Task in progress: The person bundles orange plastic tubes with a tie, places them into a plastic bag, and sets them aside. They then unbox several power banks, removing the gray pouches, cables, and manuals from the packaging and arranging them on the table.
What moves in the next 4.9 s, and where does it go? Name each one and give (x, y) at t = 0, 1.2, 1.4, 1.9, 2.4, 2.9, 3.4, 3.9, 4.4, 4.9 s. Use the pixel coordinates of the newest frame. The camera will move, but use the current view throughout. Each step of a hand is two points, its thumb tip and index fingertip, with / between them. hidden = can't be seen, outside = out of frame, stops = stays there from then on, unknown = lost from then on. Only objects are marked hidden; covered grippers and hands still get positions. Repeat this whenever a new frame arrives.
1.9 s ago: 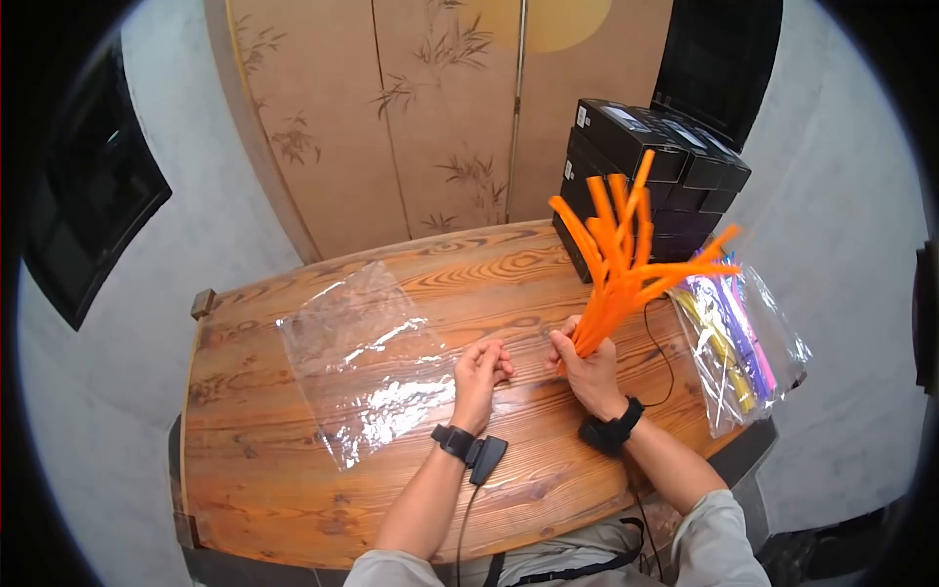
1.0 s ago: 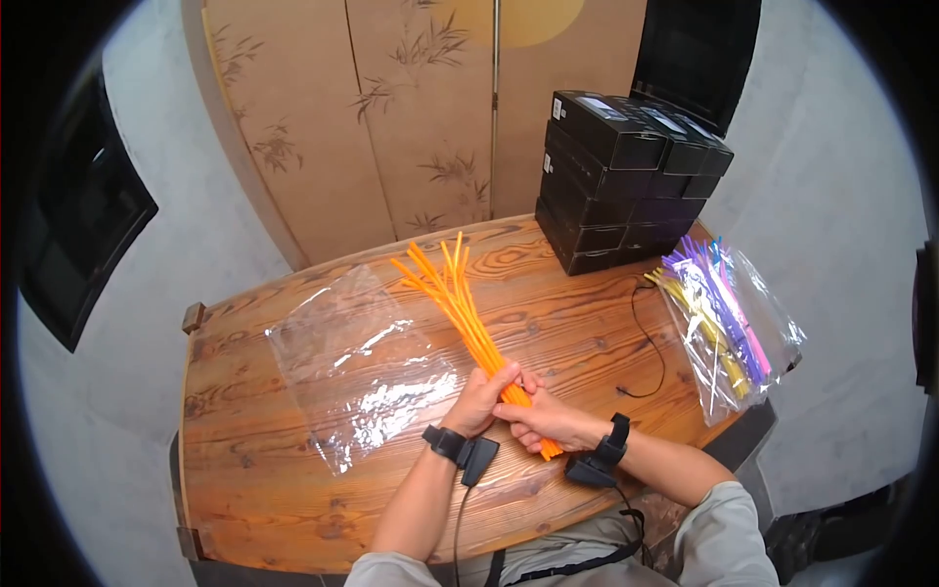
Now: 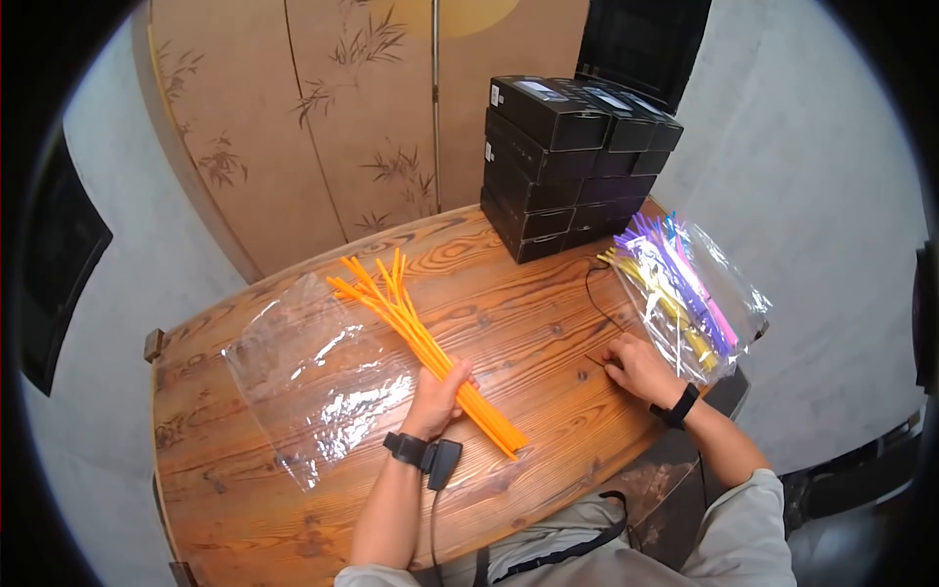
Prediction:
bundle of orange tubes: (428, 349) (423, 349) (416, 349) (390, 355) (398, 357) (395, 352) (412, 358) (426, 345) (429, 333) (440, 331)
thin black tie: (610, 318) (546, 342) (546, 342) (453, 399) (445, 371) (451, 369) (469, 349) (476, 352) (476, 337) (479, 334)
left hand: (467, 361)/(466, 376) (463, 356)/(468, 358) (452, 351)/(453, 362) (434, 345)/(439, 361) (432, 346)/(433, 359) (445, 348)/(444, 362) (472, 368)/(456, 368) (469, 364)/(449, 337) (463, 355)/(426, 334) (464, 361)/(451, 360)
right hand: (609, 364)/(614, 356) (478, 361)/(477, 356) (484, 370)/(478, 368) (480, 439)/(480, 439) (477, 361)/(474, 370) (455, 391)/(451, 401) (494, 320)/(493, 313) (478, 375)/(463, 372) (474, 364)/(467, 357) (472, 365)/(469, 367)

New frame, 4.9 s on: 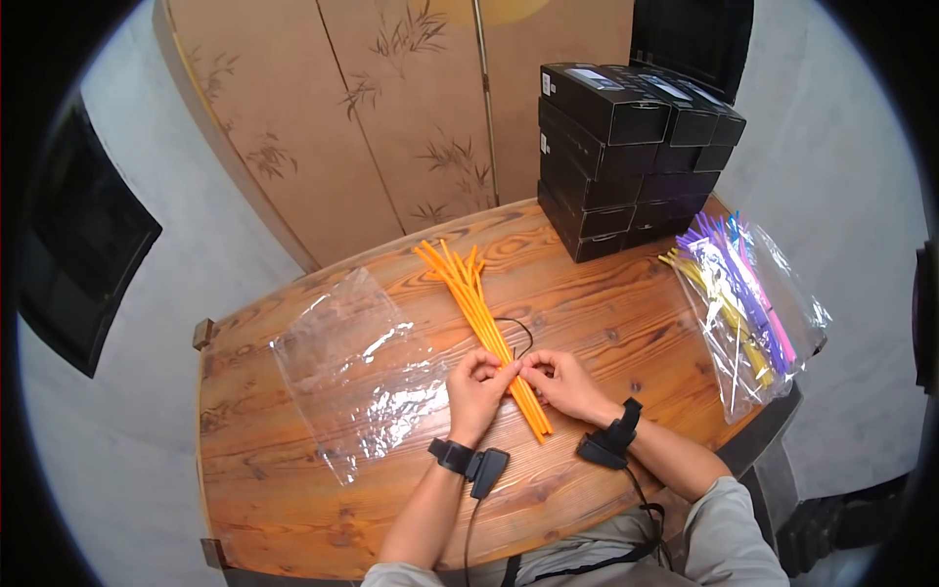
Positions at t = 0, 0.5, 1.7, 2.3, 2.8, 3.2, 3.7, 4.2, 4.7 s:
bundle of orange tubes: (490, 335) (496, 335) (512, 337) (510, 343) (510, 343) (512, 342) (512, 343) (513, 343) (506, 338)
thin black tie: (528, 345) (529, 342) (526, 349) (531, 356) (533, 351) (536, 349) (533, 354) (534, 356) (527, 365)
left hand: (514, 367)/(501, 365) (516, 368)/(512, 364) (512, 369)/(514, 365) (526, 371)/(528, 363) (524, 374)/(525, 360) (521, 378)/(521, 367) (524, 381)/(525, 374) (526, 381)/(529, 368) (515, 374)/(517, 372)
right hand: (521, 371)/(519, 373) (524, 372)/(522, 374) (531, 360)/(531, 364) (530, 376)/(522, 381) (528, 371)/(523, 376) (530, 366)/(524, 373) (534, 362)/(533, 360) (533, 361)/(530, 362) (531, 369)/(531, 352)

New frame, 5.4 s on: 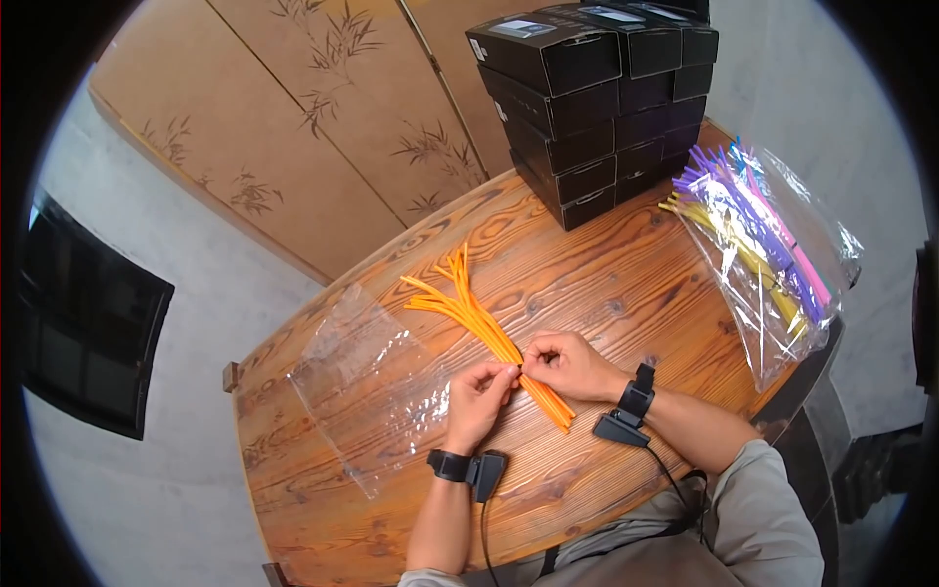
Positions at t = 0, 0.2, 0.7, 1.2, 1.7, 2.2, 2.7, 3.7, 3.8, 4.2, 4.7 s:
left hand: (512, 367)/(519, 371) (507, 365)/(515, 371) (506, 363)/(511, 372) (503, 363)/(505, 369) (498, 365)/(499, 367) (501, 366)/(502, 366) (502, 367)/(504, 369) (508, 370)/(511, 371) (513, 372)/(514, 374) (516, 379)/(515, 369) (510, 372)/(514, 355)
right hand: (524, 368)/(530, 372) (530, 345)/(540, 369) (545, 317)/(577, 346) (561, 305)/(583, 329) (558, 298)/(566, 304) (531, 352)/(536, 367) (527, 353)/(519, 356) (524, 365)/(514, 361) (526, 371)/(516, 362) (523, 385)/(523, 381) (528, 370)/(526, 371)

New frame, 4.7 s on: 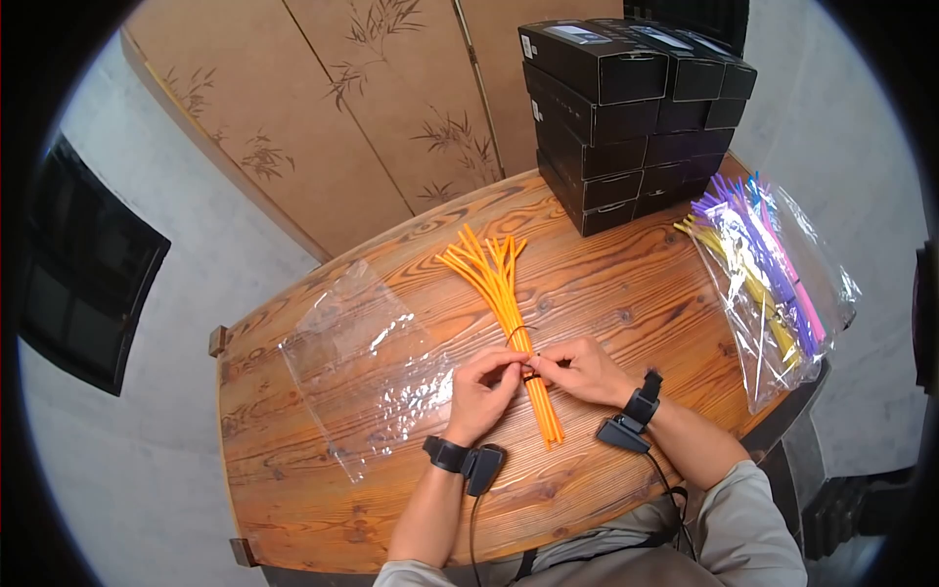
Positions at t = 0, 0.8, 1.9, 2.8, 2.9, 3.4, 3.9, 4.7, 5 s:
right hand: (536, 366)/(533, 368) (537, 359)/(529, 357) (540, 366)/(535, 355) (540, 351)/(530, 344) (541, 345)/(531, 343) (567, 307)/(556, 319) (547, 339)/(537, 338) (539, 346)/(526, 344) (537, 350)/(528, 351)

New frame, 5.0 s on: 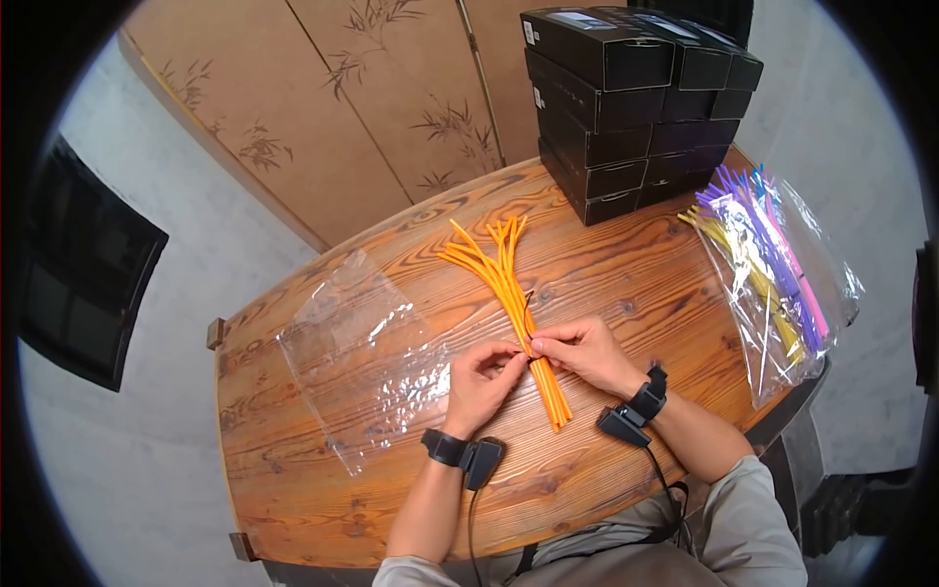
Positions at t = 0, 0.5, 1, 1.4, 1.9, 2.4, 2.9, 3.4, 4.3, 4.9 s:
thin black tie: (528, 340) (522, 338) (523, 356) (529, 354) stops
right hand: (539, 342)/(530, 342) (535, 360)/(526, 349) (533, 358)/(529, 359) (534, 350)/(525, 350) (535, 360)/(529, 354) (542, 359)/(538, 351) (546, 355)/(544, 347) stops

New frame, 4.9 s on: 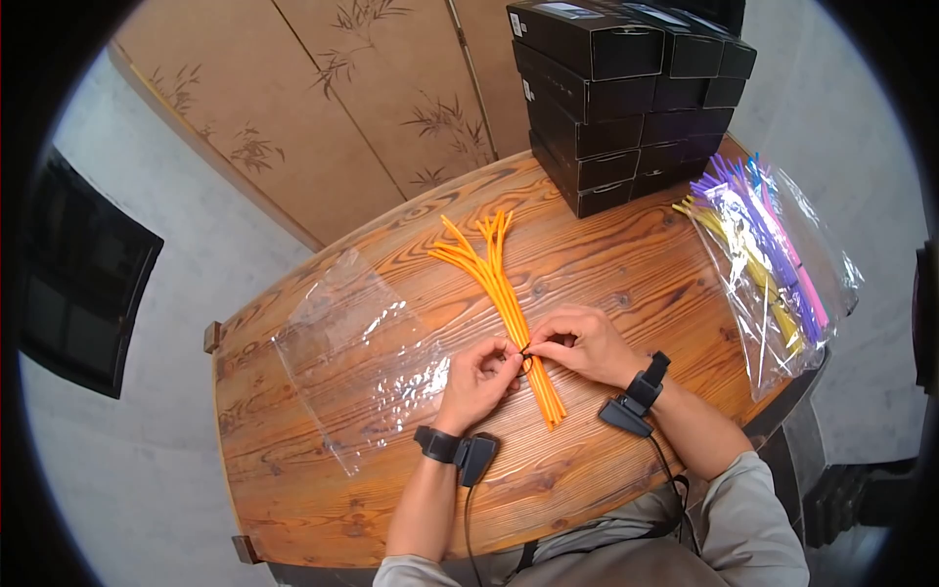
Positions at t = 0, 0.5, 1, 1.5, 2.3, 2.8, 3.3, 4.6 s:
bundle of orange tubes: (514, 318) (512, 309) (511, 307) (503, 301) (493, 311) (533, 284) (545, 291) (536, 304)
thin black tie: (525, 352) (532, 346) (531, 345) (527, 341) (541, 334) (550, 328) (553, 338) (535, 359)
empty clear plastic bag: (359, 361) (359, 361) (359, 361) (359, 361) (359, 361) (359, 361) (364, 352) (434, 387)
left hand: (519, 359)/(518, 357) (501, 351)/(501, 355) (500, 359)/(501, 360) (499, 348)/(498, 349) (499, 347)/(503, 342) (504, 342)/(508, 342) (446, 406)/(428, 387) (513, 357)/(519, 354)
right hand: (537, 350)/(540, 343) (553, 345)/(554, 338) (556, 343)/(555, 339) (535, 360)/(525, 324) (525, 386)/(514, 373) (532, 343)/(528, 334) (545, 312)/(534, 328) (525, 349)/(523, 344)

